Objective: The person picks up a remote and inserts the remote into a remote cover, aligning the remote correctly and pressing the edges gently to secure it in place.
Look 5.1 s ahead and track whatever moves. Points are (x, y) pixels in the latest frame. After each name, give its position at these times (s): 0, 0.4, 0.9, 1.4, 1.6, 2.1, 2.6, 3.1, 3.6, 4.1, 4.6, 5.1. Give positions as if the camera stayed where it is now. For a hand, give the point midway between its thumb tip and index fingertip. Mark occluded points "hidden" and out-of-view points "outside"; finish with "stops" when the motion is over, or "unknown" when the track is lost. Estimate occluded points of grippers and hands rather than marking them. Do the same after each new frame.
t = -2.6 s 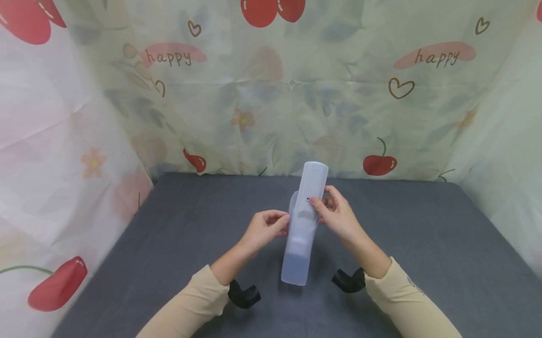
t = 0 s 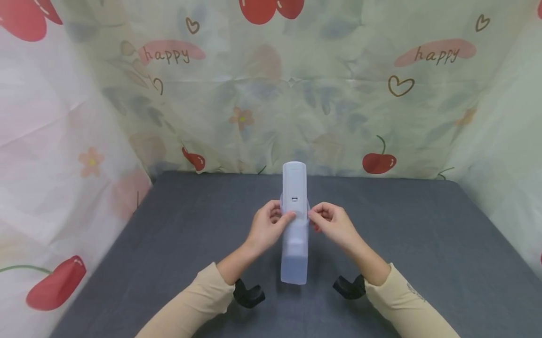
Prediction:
white remote control: (295, 212) (297, 214) (301, 216) (298, 218) (301, 220) (307, 213) (306, 214) (304, 216) (305, 218) (303, 220) (297, 214) (299, 215)
right hand: (308, 213) (310, 210) (313, 208) (309, 206) (307, 202) (313, 195) (312, 196) (308, 196) (308, 197) (308, 198) (309, 213) (311, 207)

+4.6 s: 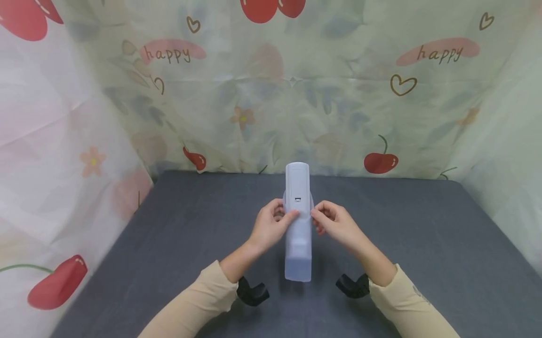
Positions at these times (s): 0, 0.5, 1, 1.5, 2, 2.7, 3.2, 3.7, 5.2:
white remote control: (298, 214) (300, 215) (301, 219) (300, 219) (307, 216) (307, 215) (306, 218) (308, 220) (300, 230)
translucent silicone remote cover: (298, 236) (300, 238) (301, 241) (299, 239) (304, 236) (302, 234) (303, 237) (306, 238) (299, 217)
right hand: (310, 213) (312, 207) (312, 207) (310, 207) (312, 193) (313, 191) (312, 193) (313, 193) (308, 208)

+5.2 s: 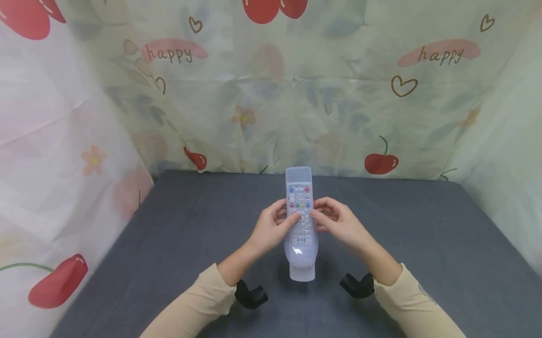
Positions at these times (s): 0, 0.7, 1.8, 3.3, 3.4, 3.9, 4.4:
left hand: (298, 206) (300, 207) (296, 202) (288, 193) (288, 194) (289, 199) (291, 200)

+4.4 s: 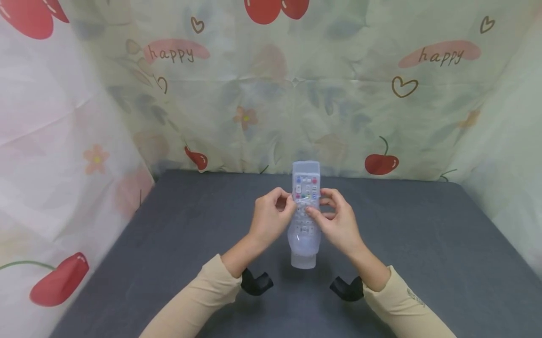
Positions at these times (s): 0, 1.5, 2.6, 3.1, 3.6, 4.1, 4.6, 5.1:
left hand: (292, 199) (302, 197) (296, 191) (295, 188) (291, 189) (290, 196) (293, 198) (295, 195)

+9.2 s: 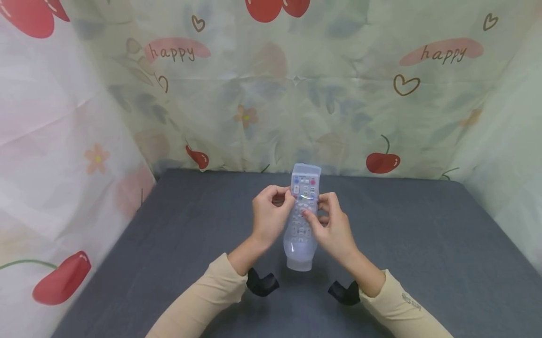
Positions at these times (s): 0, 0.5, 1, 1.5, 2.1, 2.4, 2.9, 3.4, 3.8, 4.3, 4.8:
translucent silicone remote cover: (302, 213) (307, 213) (307, 211) (303, 215) (303, 219) (303, 224) (303, 224) (301, 223) stops
left hand: (291, 191) (291, 197) (296, 191) (297, 190) (301, 191) (302, 195) (303, 196) (300, 193) (297, 189) (298, 188) (290, 189)
right hand: (308, 206) (310, 202) (312, 200) (307, 205) (316, 196) (317, 200) (320, 204) (319, 208) (312, 203) (302, 207) (304, 208)

